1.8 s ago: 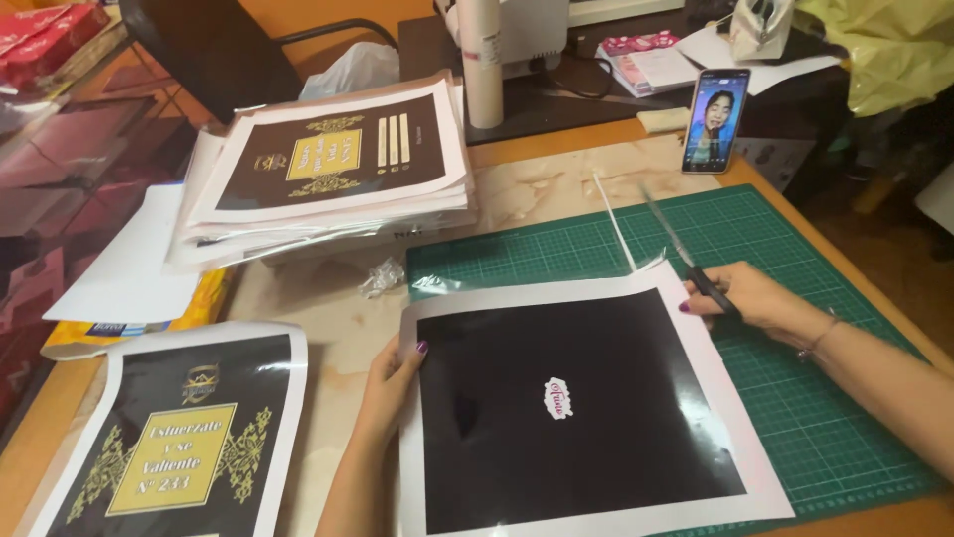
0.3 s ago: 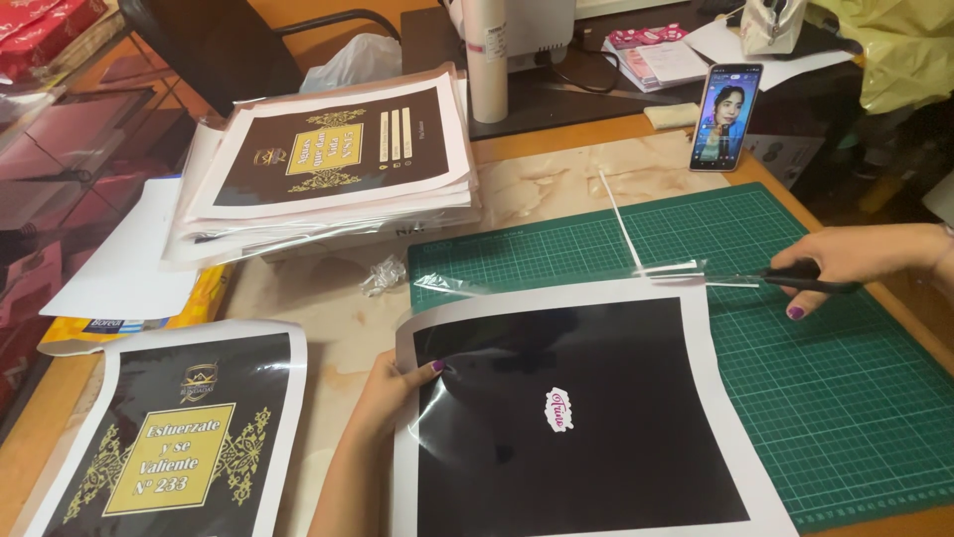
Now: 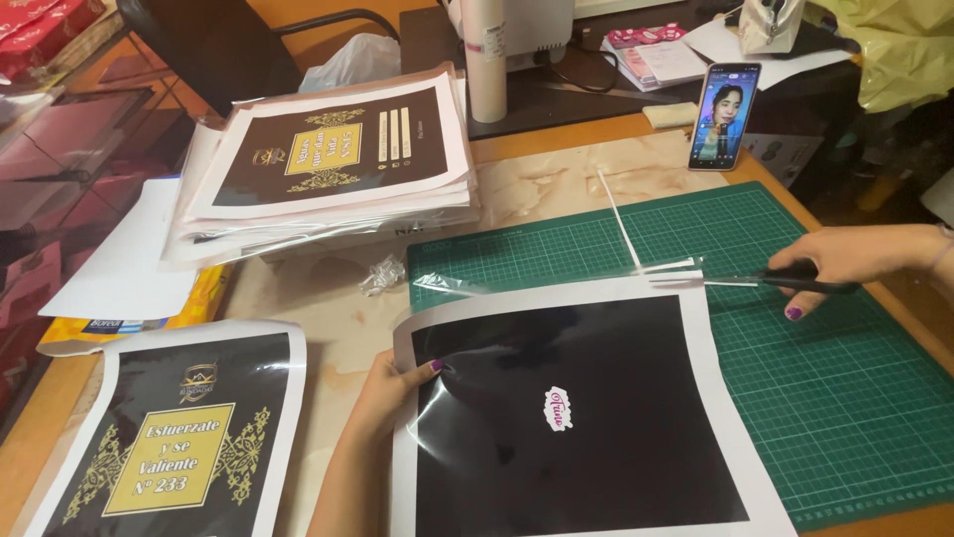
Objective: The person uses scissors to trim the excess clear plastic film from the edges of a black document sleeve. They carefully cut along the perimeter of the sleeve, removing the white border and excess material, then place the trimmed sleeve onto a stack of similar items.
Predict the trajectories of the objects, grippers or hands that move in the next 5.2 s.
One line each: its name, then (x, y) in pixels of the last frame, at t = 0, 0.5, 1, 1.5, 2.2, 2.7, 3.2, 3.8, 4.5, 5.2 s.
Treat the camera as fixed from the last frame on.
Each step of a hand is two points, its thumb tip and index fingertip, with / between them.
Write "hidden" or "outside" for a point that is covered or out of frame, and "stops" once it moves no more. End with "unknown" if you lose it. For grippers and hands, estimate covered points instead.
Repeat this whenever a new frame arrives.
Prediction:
black-handled scissors: (766, 279) (770, 275) (726, 282) (703, 287) (647, 298) (623, 303) (590, 302) (540, 308) (514, 313) (492, 316)
black laminated sheet with pink logo: (558, 409) (559, 410) (557, 416) (560, 425) (561, 426) (565, 428) (565, 426) (569, 427) (572, 439) (574, 440)
left hand: (440, 364)/(443, 355) (439, 365)/(442, 355) (439, 366)/(442, 354) (442, 369)/(447, 357) (447, 368)/(448, 358) (451, 371)/(453, 356) (452, 367)/(454, 357) (441, 346)/(438, 368) (426, 335)/(460, 352) (431, 330)/(453, 350)
right hand: (783, 320)/(803, 296) (793, 315)/(821, 282) (753, 325)/(772, 294) (739, 324)/(747, 301) (690, 320)/(701, 316) (663, 327)/(669, 323) (644, 313)/(649, 314) (612, 320)/(618, 315) (594, 311)/(610, 302) (568, 329)/(565, 313)

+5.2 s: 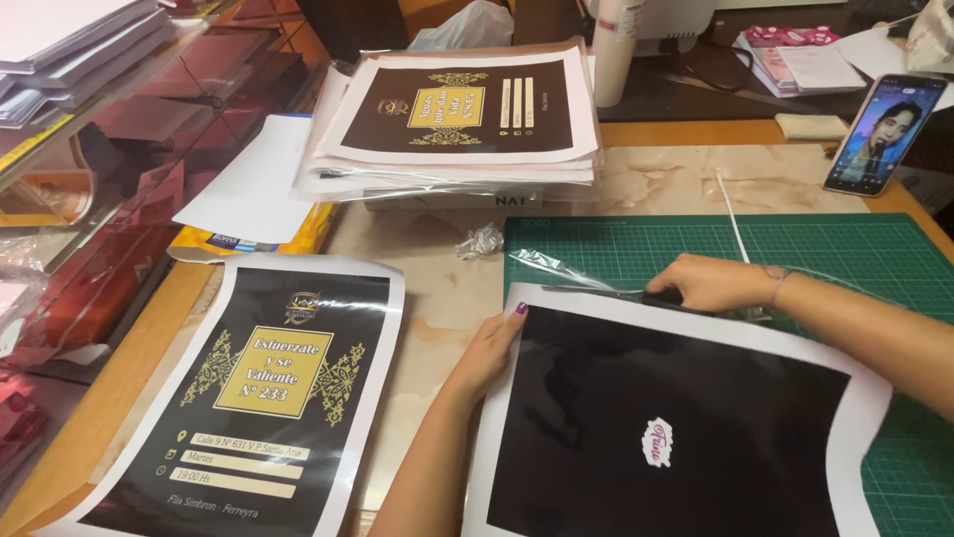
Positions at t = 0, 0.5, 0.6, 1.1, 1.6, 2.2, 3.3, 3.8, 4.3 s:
black-handled scissors: (637, 295) (620, 295) (615, 296) (615, 295) (709, 274) (736, 299) (703, 369) stops
black laminated sheet with pink logo: (657, 443) (656, 451) (655, 453) (656, 450) (650, 445) (643, 423) (487, 337) (335, 355) (293, 373)
left hand: (525, 303)/(542, 328) (529, 306)/(545, 330) (529, 305)/(547, 328) (530, 308)/(545, 327) (521, 306)/(544, 323) (508, 301)/(526, 326) (315, 389)/(281, 329) (188, 455)/(113, 434) (226, 417)/(126, 390)
right hand: (661, 331)/(657, 314) (639, 328)/(640, 312) (635, 330)/(633, 313) (628, 324)/(631, 308) (731, 311)/(716, 301) (769, 284)/(746, 275) (633, 294)/(606, 267) (470, 281)/(462, 269) (448, 315)/(440, 299)

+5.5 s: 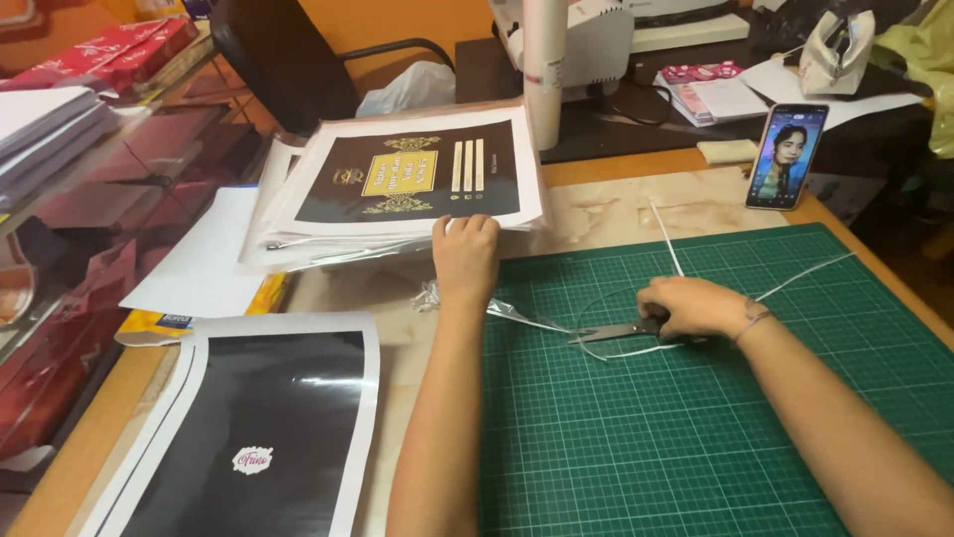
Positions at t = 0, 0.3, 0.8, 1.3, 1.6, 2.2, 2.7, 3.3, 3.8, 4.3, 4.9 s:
black-handled scissors: (637, 328) (630, 327) (653, 319) (678, 310) (692, 305) (659, 322) (659, 318) (702, 292) (695, 283) (675, 301) (879, 389)
black and gold laminated sheet, "Agua que da Vida": (402, 173) (402, 178) (489, 236) (590, 407) (556, 442) (536, 447) (530, 463) (535, 463) (537, 466) (534, 460) (531, 456)
left hand: (494, 235)/(492, 231) (487, 230)/(484, 226) (613, 338)/(615, 338) (562, 308)/(551, 269) (553, 304)/(533, 275) (518, 288)/(517, 279) (481, 291)/(485, 291) (539, 291)/(530, 296) (532, 278)/(525, 275) (557, 297)/(535, 285) (525, 296)/(524, 271)
right hand: (665, 338)/(648, 317) (661, 333)/(645, 311) (627, 254)/(624, 227) (725, 326)/(693, 292) (677, 366)/(652, 316) (695, 331)/(684, 318) (702, 330)/(691, 310) (747, 333)/(726, 302) (691, 327)/(692, 321) (677, 346)/(680, 339) outside/(897, 459)

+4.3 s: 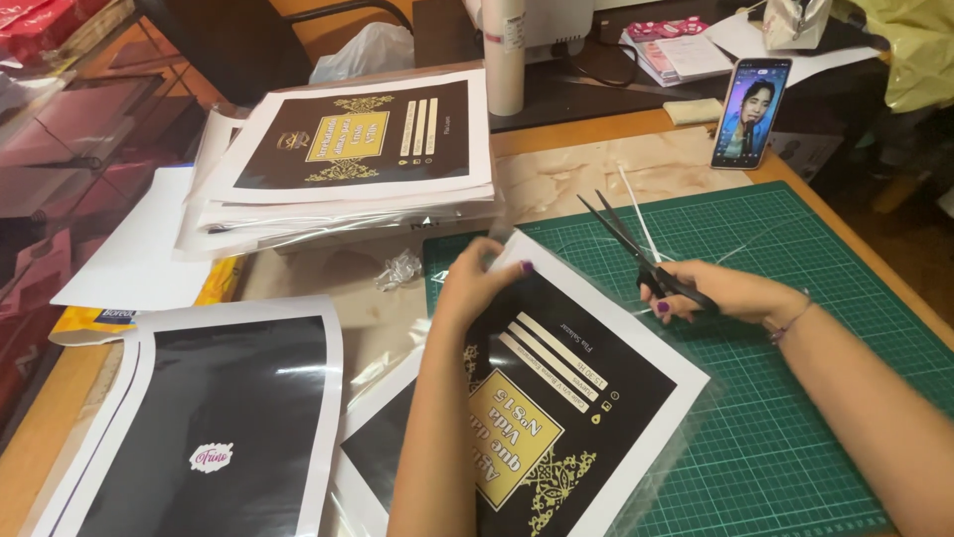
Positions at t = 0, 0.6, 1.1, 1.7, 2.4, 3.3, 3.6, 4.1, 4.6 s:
black-handled scissors: (645, 265) (842, 343) (795, 361) (806, 370) (804, 366) (789, 362) (777, 355) (761, 342) (750, 327)
black and gold laminated sheet, "Agua que da Vida": (510, 431) (508, 427) (504, 435) (518, 429) (523, 426) (531, 426) stops
left hand: (527, 267)/(505, 255) (496, 267)/(494, 241) (489, 270)/(484, 236) (506, 258)/(505, 235) (525, 261)/(509, 226) (535, 261)/(523, 227) (538, 263)/(526, 229) (540, 264)/(529, 230) (547, 264)/(536, 230)
right hand: (648, 311)/(651, 304) (927, 351)/(856, 408) (868, 355)/(810, 428) (879, 377)/(819, 435) (886, 376)/(834, 424) (872, 362)/(807, 429) (850, 359)/(788, 422) (814, 350)/(787, 396) (806, 329)/(745, 380)

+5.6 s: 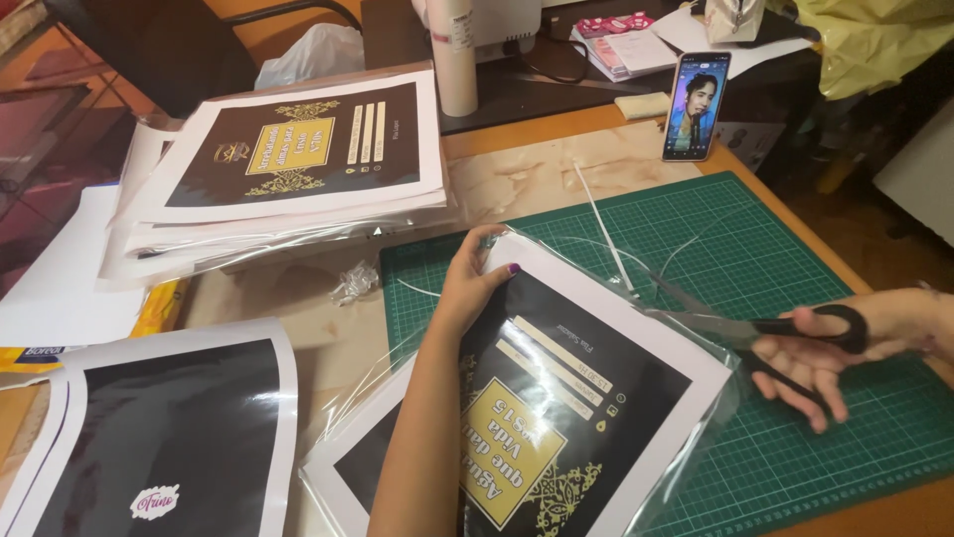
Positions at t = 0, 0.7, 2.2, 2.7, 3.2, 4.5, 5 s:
black-handled scissors: (742, 331) (692, 323) (664, 320) (624, 332) (615, 331) (618, 322) (637, 336)
black and gold laminated sheet, "Agua que da Vida": (508, 440) (520, 444) (512, 454) (495, 456) (480, 462) stops
left hand: (516, 268)/(506, 234) (523, 269)/(512, 235) (530, 289)/(530, 260) (518, 296)/(525, 263) (506, 292)/(509, 272) (501, 289)/(497, 282) (509, 290)/(497, 289)
right hand: (798, 318)/(768, 401) (732, 332)/(694, 373) (702, 315)/(668, 365) (678, 318)/(610, 380) (659, 319)/(586, 361) (662, 323)/(596, 350) (677, 345)/(688, 389)

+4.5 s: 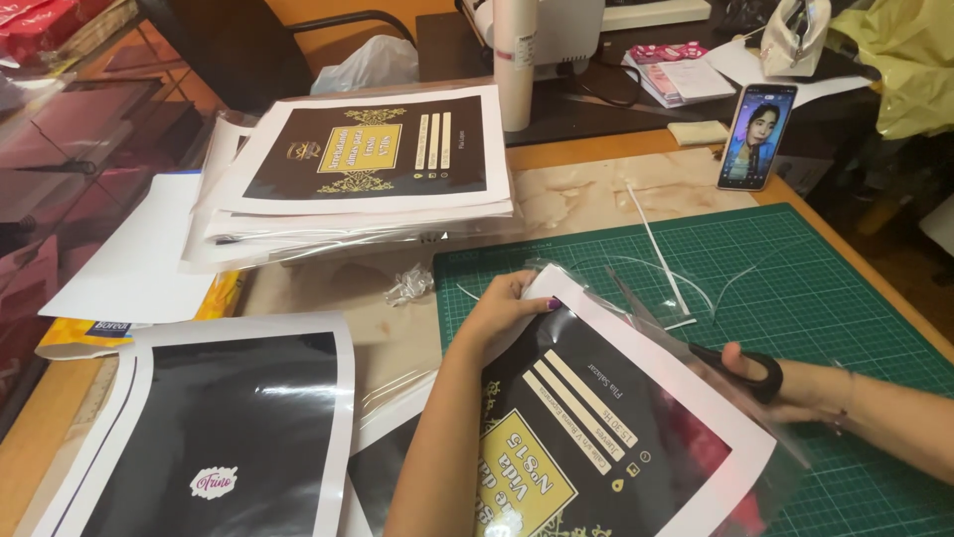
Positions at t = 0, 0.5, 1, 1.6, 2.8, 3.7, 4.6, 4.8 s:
black-handled scissors: (680, 348) (699, 363) (705, 363) (680, 362) (663, 332) (680, 350) (692, 352) (711, 357)
black and gold laminated sheet, "Agua que da Vida": (525, 474) (525, 482) (527, 481) (529, 488) (533, 492) (534, 495) stops
left hand: (557, 304)/(553, 297) (565, 306)/(552, 305) (575, 310)/(529, 303) (580, 314)/(570, 314) (584, 318)/(591, 318) (583, 323)/(585, 318) (581, 327)/(573, 328) (586, 334)/(586, 330)
right hand: (732, 352)/(651, 374) (745, 376)/(751, 423) (764, 359)/(732, 405) (731, 375)/(679, 414) (713, 334)/(642, 371) (738, 359)/(657, 388) (734, 377)/(739, 406) (735, 377)/(780, 399)

